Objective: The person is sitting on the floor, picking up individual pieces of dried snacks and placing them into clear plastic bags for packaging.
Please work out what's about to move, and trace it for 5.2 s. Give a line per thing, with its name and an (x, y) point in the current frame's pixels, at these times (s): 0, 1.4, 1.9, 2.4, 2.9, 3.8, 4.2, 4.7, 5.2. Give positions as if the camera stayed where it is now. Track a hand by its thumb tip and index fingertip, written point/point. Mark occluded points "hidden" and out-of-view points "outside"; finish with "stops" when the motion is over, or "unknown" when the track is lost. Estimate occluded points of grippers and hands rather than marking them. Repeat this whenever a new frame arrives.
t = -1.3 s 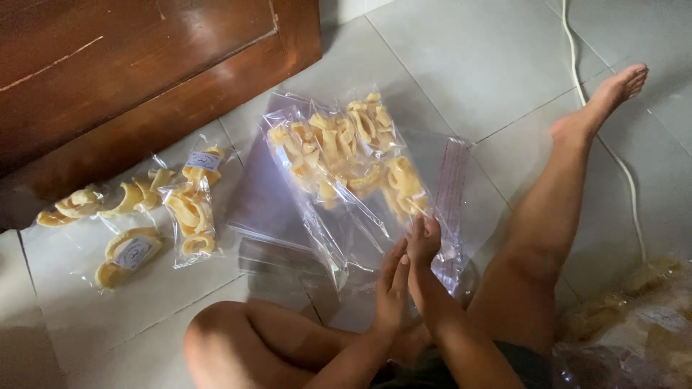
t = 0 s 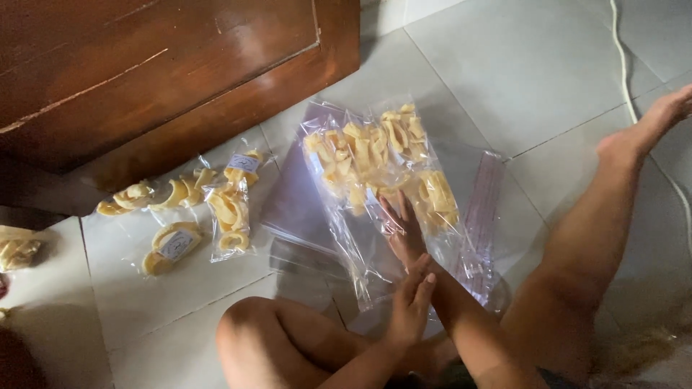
small packet of yellow snacks: (229, 219) (229, 219) (229, 219) (229, 219) (226, 219) (421, 285) (421, 281) (463, 290) (431, 306)
left hand: (431, 281)/(430, 260) (340, 248)/(341, 251) (334, 251)/(337, 255) (300, 243)/(298, 238) (251, 248)/(211, 224) (418, 330)/(370, 277) (417, 310)/(406, 288) (389, 300)/(401, 285) (382, 298)/(394, 272)
right hand: (385, 225)/(380, 200) (380, 270)/(380, 279) (372, 297)/(367, 290) (394, 293)/(383, 275) (408, 334)/(397, 321) (428, 284)/(429, 255) (434, 320)/(435, 267) (481, 315)/(493, 283) (463, 321)/(457, 293)

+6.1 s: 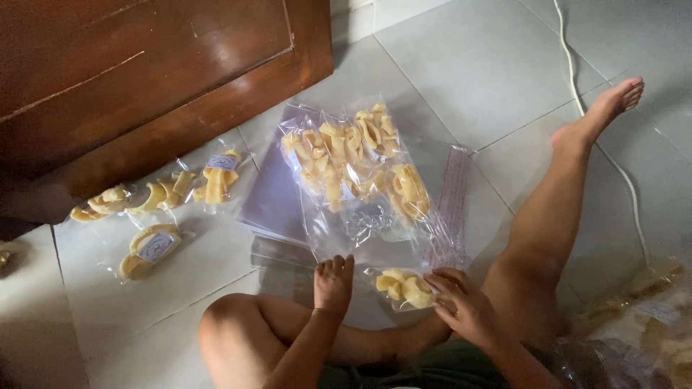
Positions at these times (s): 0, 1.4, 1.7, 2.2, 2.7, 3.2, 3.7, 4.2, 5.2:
small packet of yellow snacks: (405, 289) (384, 210) (393, 216) (398, 221) (392, 207) (379, 200) (383, 193) (386, 195) (387, 183)
left hand: (341, 275)/(347, 257) (345, 262)/(345, 264) (341, 258)/(340, 259) (392, 223)/(400, 208) (379, 239)/(396, 220) (387, 243)/(397, 222) (390, 247)/(396, 229) stops
right hand: (436, 306)/(428, 278) (386, 228)/(391, 199) (399, 237)/(398, 207) (397, 243)/(403, 216) (397, 236)/(400, 199) (385, 225)/(398, 193) (387, 218)/(389, 186) (386, 212)/(382, 192) (386, 200)/(377, 182)

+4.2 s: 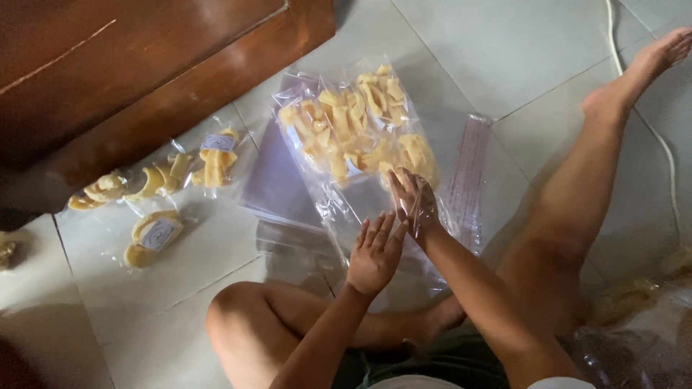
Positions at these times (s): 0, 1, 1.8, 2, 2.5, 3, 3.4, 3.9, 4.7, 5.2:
labelled packet of long yellow snack strips: (216, 158) (216, 158) (216, 158) (216, 158) (211, 151) (312, 235) (406, 270) (421, 276) (443, 307) (448, 334)
left hand: (400, 238)/(408, 220) (399, 237)/(406, 220) (275, 202)/(266, 187) (230, 206)/(220, 205) (214, 185)/(218, 183) (280, 261)/(280, 244) (334, 269)/(356, 262) (412, 271)/(402, 255) (460, 320)/(445, 285) (464, 329)/(449, 297)
right hand: (393, 195)/(389, 174) (393, 182)/(383, 163) (410, 272)/(400, 256) (407, 286)/(397, 271) (398, 289)/(389, 277) (452, 219)/(433, 202) (454, 240)/(444, 219) (495, 259)/(477, 242) (469, 248)/(467, 223) (432, 288)/(432, 284)

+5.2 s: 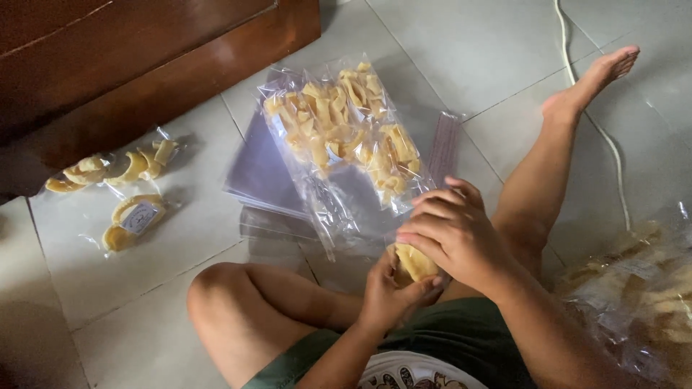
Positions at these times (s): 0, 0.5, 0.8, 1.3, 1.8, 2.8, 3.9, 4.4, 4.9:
labelled packet of long yellow snack strips: (416, 259) (437, 256) (419, 232) (423, 239) (389, 225) (361, 186) (362, 176) (363, 178) (359, 173)
left hand: (433, 283)/(421, 258) (439, 289)/(433, 258) (420, 254)/(412, 233) (353, 239)/(358, 226) (354, 220)/(370, 196) (387, 279)/(388, 256) (350, 188)/(339, 179) (347, 195)/(340, 183) (355, 196)/(347, 180)
right hand: (404, 236)/(405, 233) (459, 230)/(469, 213) (440, 280)/(441, 224) (460, 249)/(448, 225) (405, 252)/(405, 223) (373, 196)/(393, 163) (390, 212)/(395, 190) (363, 215)/(403, 183) (367, 202)/(387, 178)

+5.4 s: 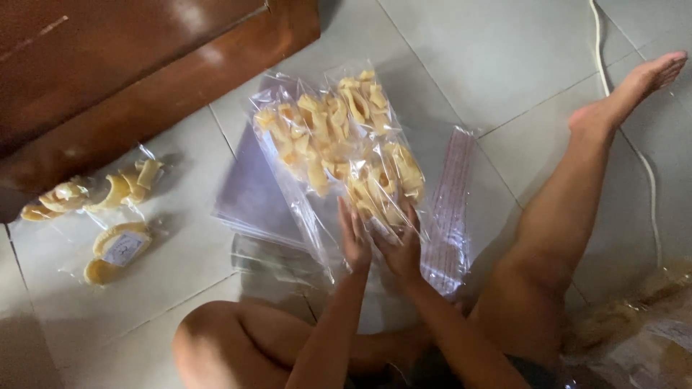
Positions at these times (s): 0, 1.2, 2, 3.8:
large clear plastic bag of snack packets: (346, 173) (348, 177) (343, 191) (343, 191)
labelled packet of thick yellow snack curls: (57, 200) (57, 200) (57, 200) (327, 261)
left hand: (355, 213)/(339, 197) (364, 239)/(345, 218) (221, 237)/(209, 219) (228, 300)/(223, 293)
right hand: (367, 228)/(405, 198) (388, 246)/(393, 246) (423, 274)/(424, 280) (412, 319)/(415, 283)

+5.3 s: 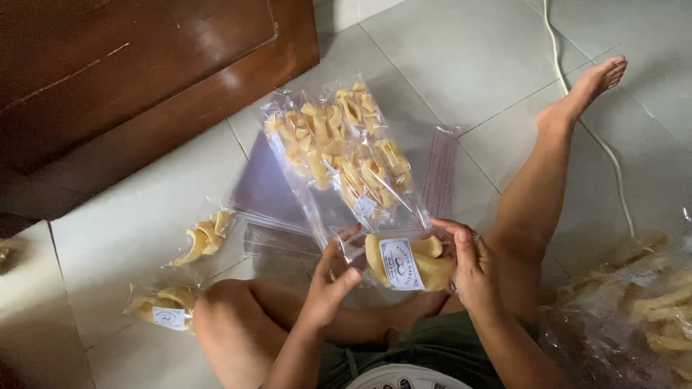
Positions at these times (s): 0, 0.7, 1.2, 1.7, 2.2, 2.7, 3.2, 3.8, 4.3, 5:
labelled packet of thick yellow snack curls: (407, 263) (400, 256) (422, 295) (417, 294) (421, 304) (296, 244) (329, 248) (369, 248) (383, 249) (369, 241)
left hand: (360, 268)/(358, 230) (360, 264)/(351, 238) (415, 305)/(402, 265) (411, 302)/(400, 266) (394, 305)/(387, 267) (261, 247)/(280, 241) (289, 253)/(296, 243) (334, 265)/(326, 241) (345, 262)/(339, 241) (329, 258)/(330, 238)
right hand: (461, 232)/(433, 224) (453, 250)/(433, 241) (408, 288)/(407, 263) (405, 274)/(408, 267) (447, 231)/(440, 226) (387, 229)/(390, 216) (376, 219)/(394, 210) (430, 245)/(425, 217) (441, 224)/(431, 215) (456, 222)/(447, 221)

